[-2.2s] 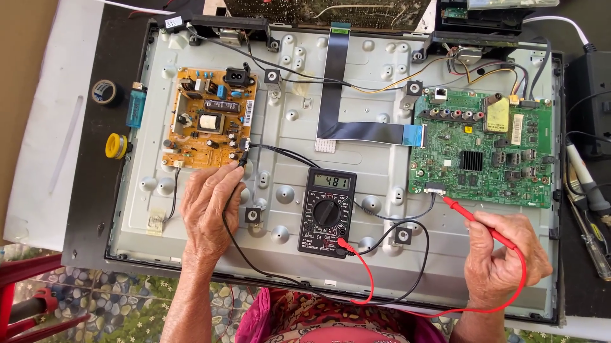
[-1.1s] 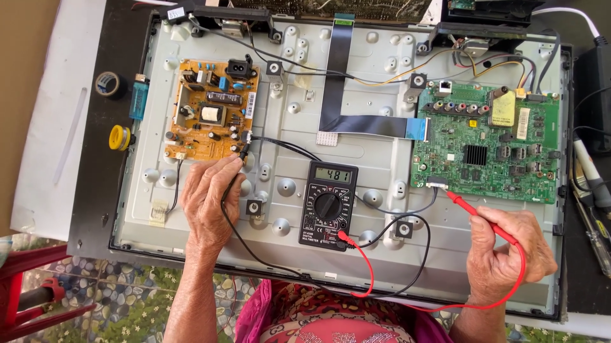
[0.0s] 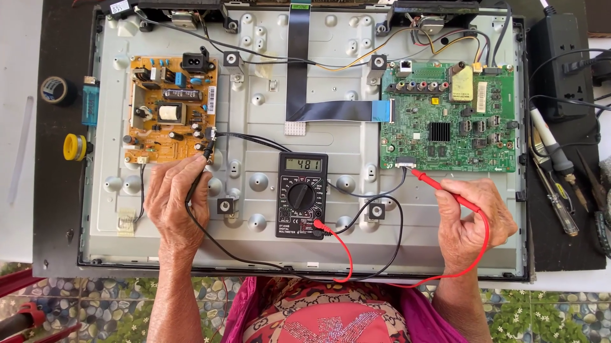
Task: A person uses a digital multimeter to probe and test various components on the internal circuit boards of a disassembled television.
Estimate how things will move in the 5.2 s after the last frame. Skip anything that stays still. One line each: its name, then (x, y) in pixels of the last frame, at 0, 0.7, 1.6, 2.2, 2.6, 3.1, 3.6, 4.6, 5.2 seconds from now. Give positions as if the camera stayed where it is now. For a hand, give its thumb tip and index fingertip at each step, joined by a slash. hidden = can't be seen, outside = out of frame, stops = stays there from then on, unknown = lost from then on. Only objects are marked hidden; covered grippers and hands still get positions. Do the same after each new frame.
red multimeter probe: (439, 188) (438, 185) (439, 185) (438, 186) (438, 186) (437, 189) (434, 188) (450, 162) (420, 146)
black multimeter probe: (202, 166) (200, 166) (203, 164) (204, 162) (205, 161) (204, 161) (206, 159) (203, 135) (189, 146)
left hand: (206, 172)/(204, 161) (205, 172)/(202, 161) (206, 172)/(205, 161) (206, 171)/(205, 161) (210, 172)/(206, 160) (212, 174)/(207, 160) (213, 174)/(210, 160) (211, 141)/(205, 136) (201, 144)/(199, 140)
right hand: (442, 188)/(447, 183) (444, 187)/(452, 181) (442, 188)/(450, 182) (442, 188)/(451, 183) (440, 187)/(449, 182) (439, 191)/(446, 187) (438, 191)/(445, 187) (449, 146)/(447, 155) (426, 132)/(426, 146)

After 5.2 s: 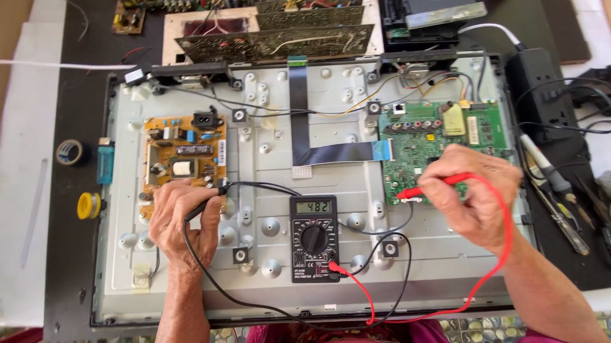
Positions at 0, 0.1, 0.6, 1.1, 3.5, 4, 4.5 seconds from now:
red multimeter probe: (430, 188) (435, 196) (413, 169) (458, 167) hidden (200, 52) (207, 63)
black multimeter probe: (208, 199) (199, 205) (205, 202) (207, 198) (123, 66) (153, 91) (139, 103)
left hand: (220, 197)/(217, 192) (214, 201)/(214, 194) (213, 196)/(216, 193) (213, 193)/(213, 191) (127, 55)/(135, 60) (159, 88)/(166, 85) (140, 101)/(147, 94)
right hand: (433, 175)/(435, 186) (448, 181)/(443, 187) (429, 151)/(419, 155) (477, 162)/(464, 153) unknown

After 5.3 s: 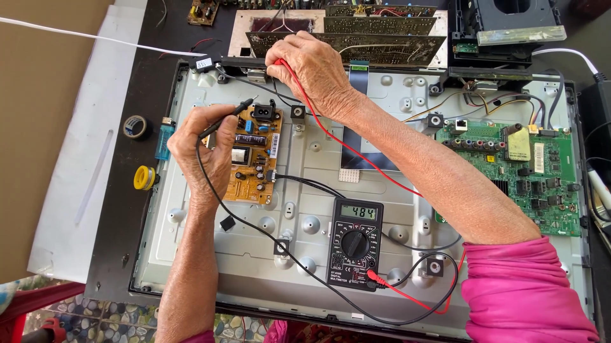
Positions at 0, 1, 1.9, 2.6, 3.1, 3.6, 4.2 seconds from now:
red multimeter probe: (276, 64) (281, 68) (282, 75) (285, 69) stops
black multimeter probe: (227, 117) (203, 120) (204, 125) (201, 128) (216, 129) (222, 132) (222, 133)
left hand: (228, 114)/(231, 110) (206, 117)/(209, 113) (203, 122)/(206, 121) (202, 122)/(207, 126) (224, 122)/(223, 126) (232, 126)/(230, 127) (231, 126)/(229, 128)

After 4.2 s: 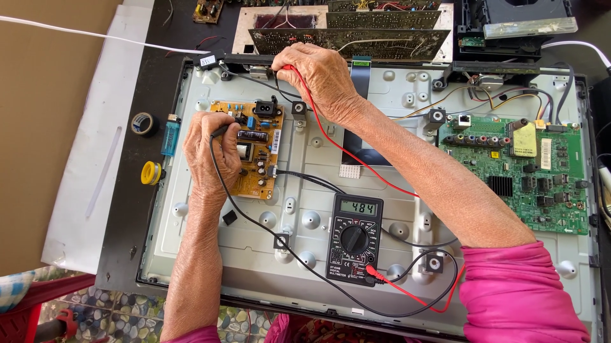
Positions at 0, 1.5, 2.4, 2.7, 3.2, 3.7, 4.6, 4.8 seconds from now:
right hand: (274, 69)/(276, 69) (272, 58)/(276, 61) (276, 57)/(278, 63) stops

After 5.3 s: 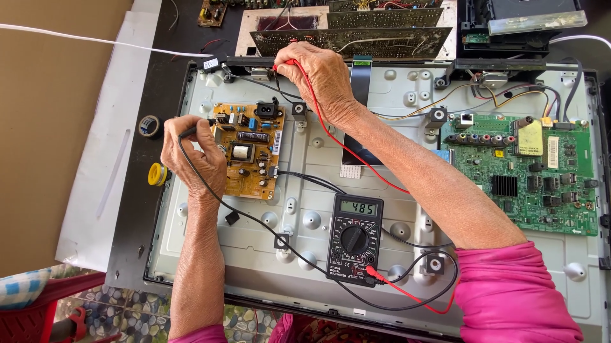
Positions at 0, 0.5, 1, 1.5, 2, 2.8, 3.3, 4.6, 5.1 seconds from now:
red multimeter probe: (285, 63) (285, 63) (287, 58) (285, 61) (285, 62) (304, 58) (308, 77) (463, 125) (475, 119)
right hand: (276, 64)/(277, 66) (276, 65)/(277, 67) (277, 61)/(279, 64) (278, 62)/(278, 67) (276, 62)/(279, 68) (294, 52)/(295, 62) (306, 70)/(298, 83) (503, 120)/(477, 121) (522, 113)/(493, 117)

